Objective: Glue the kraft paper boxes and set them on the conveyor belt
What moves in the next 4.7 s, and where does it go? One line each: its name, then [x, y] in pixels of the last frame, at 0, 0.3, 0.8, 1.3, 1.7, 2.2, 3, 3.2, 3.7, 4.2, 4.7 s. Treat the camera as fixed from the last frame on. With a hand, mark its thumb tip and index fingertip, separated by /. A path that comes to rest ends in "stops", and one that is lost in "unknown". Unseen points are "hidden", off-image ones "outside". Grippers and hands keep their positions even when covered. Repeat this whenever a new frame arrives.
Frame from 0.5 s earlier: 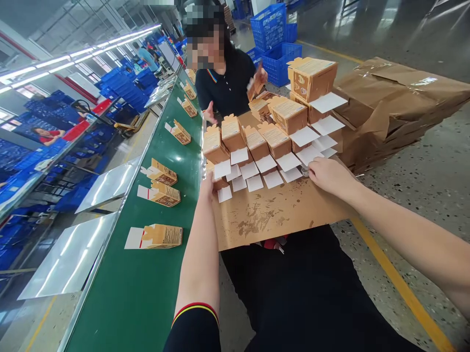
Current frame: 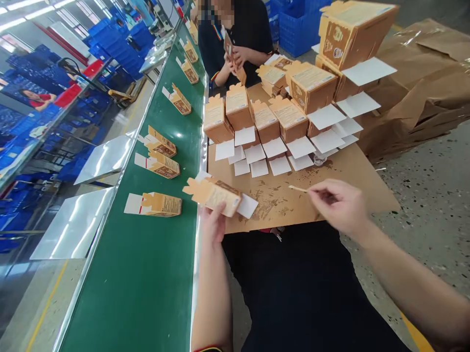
thin glue swab: [298, 189] [267, 208] [275, 211] [285, 213] [300, 206] [315, 196] [325, 160] [320, 159] [276, 208] [260, 226] [285, 226]
kraft paper box: [217, 197] [229, 197] [240, 202] [245, 200] [150, 236] [148, 216] stops
kraft paper box: [217, 119] [217, 119] [217, 119] [217, 119] [217, 119] [217, 119] [203, 168] [223, 200] [230, 202] [237, 208] [243, 210]
left hand: [222, 202]/[214, 190] [238, 201]/[225, 194] [253, 209]/[229, 203] [259, 209]/[236, 204] [176, 225]/[142, 240] [126, 235]/[92, 243] [200, 181]/[202, 169] [231, 208]/[222, 194] [243, 211]/[229, 201] [250, 216]/[230, 203] [258, 218]/[232, 208]
right hand: [310, 193]/[306, 197] [274, 210]/[274, 218] [286, 214]/[286, 223] [294, 214]/[296, 223] [309, 208]/[310, 215] [324, 197]/[325, 204] [333, 161]/[340, 170] [319, 159]/[329, 166] [289, 210]/[288, 217] [269, 227]/[272, 238] [296, 229]/[299, 241]

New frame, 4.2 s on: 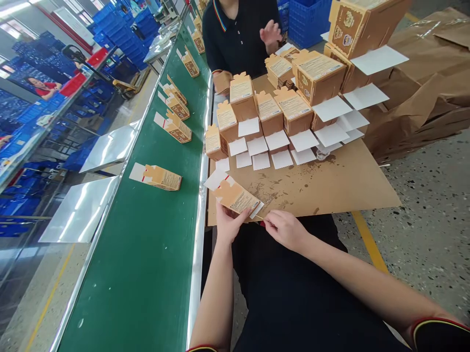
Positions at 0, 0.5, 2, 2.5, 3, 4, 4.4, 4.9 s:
thin glue swab: [260, 218] [285, 219] [301, 201] [326, 155] [283, 198] [279, 215] [287, 216] [306, 192]
kraft paper box: [238, 197] [243, 200] [165, 151] stops
kraft paper box: [222, 82] [222, 82] [207, 128] [214, 194] [225, 190] [240, 197] [240, 198] [164, 199]
left hand: [250, 208]/[231, 195] [259, 210]/[233, 199] [206, 133]/[200, 139] [227, 210]/[221, 194] [244, 199]/[233, 190] [258, 207]/[231, 198] [255, 206]/[227, 203] [193, 202]/[155, 207]
right hand: [268, 219]/[271, 230] [295, 222]/[298, 233] [314, 203]/[312, 211] [327, 157]/[335, 164] [296, 197]/[294, 204] [288, 218]/[290, 228] [296, 219]/[298, 229] [316, 197]/[317, 205]

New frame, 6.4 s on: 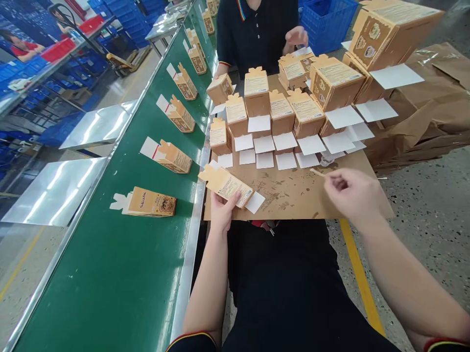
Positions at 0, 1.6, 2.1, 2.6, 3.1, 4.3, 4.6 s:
thin glue swab: [318, 173] [331, 162] [331, 161] [312, 175] [311, 196] [287, 209] [296, 204]
kraft paper box: [229, 186] hidden [154, 222] [183, 160] stops
kraft paper box: [220, 89] [220, 89] [220, 89] [220, 89] [195, 141] [258, 185] [256, 189]
right hand: [321, 179]/[320, 185] [341, 171]/[340, 174] [340, 165]/[339, 168] [322, 180]/[321, 181] [321, 199]/[320, 203] [297, 213]/[296, 220] [305, 208]/[306, 214]

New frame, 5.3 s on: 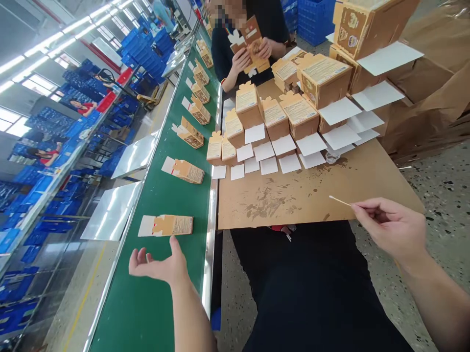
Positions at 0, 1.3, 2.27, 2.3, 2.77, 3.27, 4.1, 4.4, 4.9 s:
thin glue swab: [340, 201] [334, 155] [279, 212] [282, 213] [294, 219] [302, 211] [310, 208] [345, 174] [339, 156]
kraft paper box: [214, 149] [216, 204] [249, 192] [252, 194] [255, 197] [171, 220] [171, 209] stops
kraft paper box: hidden [228, 103] [228, 103] [228, 103] [228, 103] [228, 103] [214, 148] [200, 159] [222, 199]
left hand: [180, 232]/[145, 244] [230, 212]/[221, 196] [266, 203]/[246, 191] [267, 204]/[246, 191] [269, 205]/[246, 193] [199, 214]/[170, 218] [219, 146]/[212, 148] [205, 164]/[201, 164] [244, 206]/[233, 191]
right hand: [348, 204]/[349, 210] [330, 155]/[350, 164] [288, 217]/[290, 226] [291, 217]/[293, 226] [304, 221]/[304, 230] [308, 214]/[312, 221] [318, 210]/[323, 218] [349, 177]/[353, 188] [338, 156]/[353, 164]

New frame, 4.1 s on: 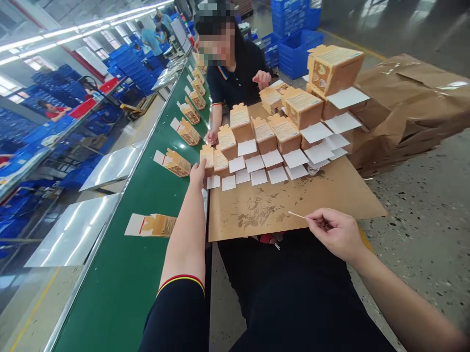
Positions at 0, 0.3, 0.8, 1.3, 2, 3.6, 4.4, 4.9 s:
thin glue swab: [297, 215] [324, 184] [319, 169] [270, 213] [283, 224] [323, 178] [272, 214] [263, 226]
kraft paper box: [207, 159] [195, 169] [216, 207] [236, 199] [251, 202] [174, 154] stops
kraft paper box: [221, 161] [221, 161] [221, 161] [221, 161] [221, 161] hidden [223, 199] [235, 202]
left hand: [210, 158]/[203, 160] [196, 175]/[191, 175] [235, 216]/[224, 201] [250, 208]/[236, 198] [262, 217]/[238, 209] unknown
right hand: [304, 217]/[309, 225] [328, 187]/[332, 196] [318, 170]/[329, 176] [276, 218]/[279, 226] [293, 227]/[295, 238] [330, 184]/[331, 190] [282, 217]/[281, 223] [272, 230]/[276, 239]

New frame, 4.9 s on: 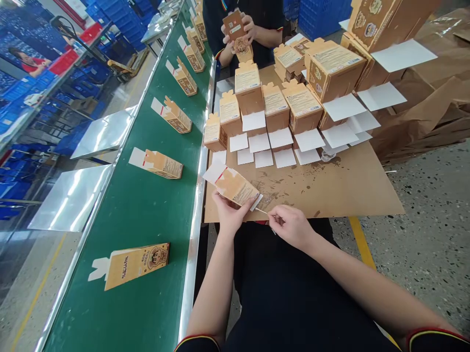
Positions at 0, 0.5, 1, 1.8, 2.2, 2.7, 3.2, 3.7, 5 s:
thin glue swab: [262, 211] [283, 210] [293, 201] [317, 198] [321, 197] [340, 155] [334, 154] [266, 204] [295, 210]
kraft paper box: [235, 187] [243, 190] [223, 179] [164, 148] stops
kraft paper box: [231, 113] [231, 113] [231, 113] [232, 111] [222, 115] [236, 193] [234, 196] [228, 190] [156, 203]
left hand: [254, 199]/[225, 189] [259, 203]/[234, 194] unknown
right hand: [272, 216]/[275, 225] [289, 213]/[292, 222] [300, 204]/[303, 212] [324, 202]/[325, 209] [329, 201]/[330, 208] [347, 162]/[350, 166] [344, 158]/[347, 161] [272, 206]/[275, 215] [300, 212]/[306, 219]

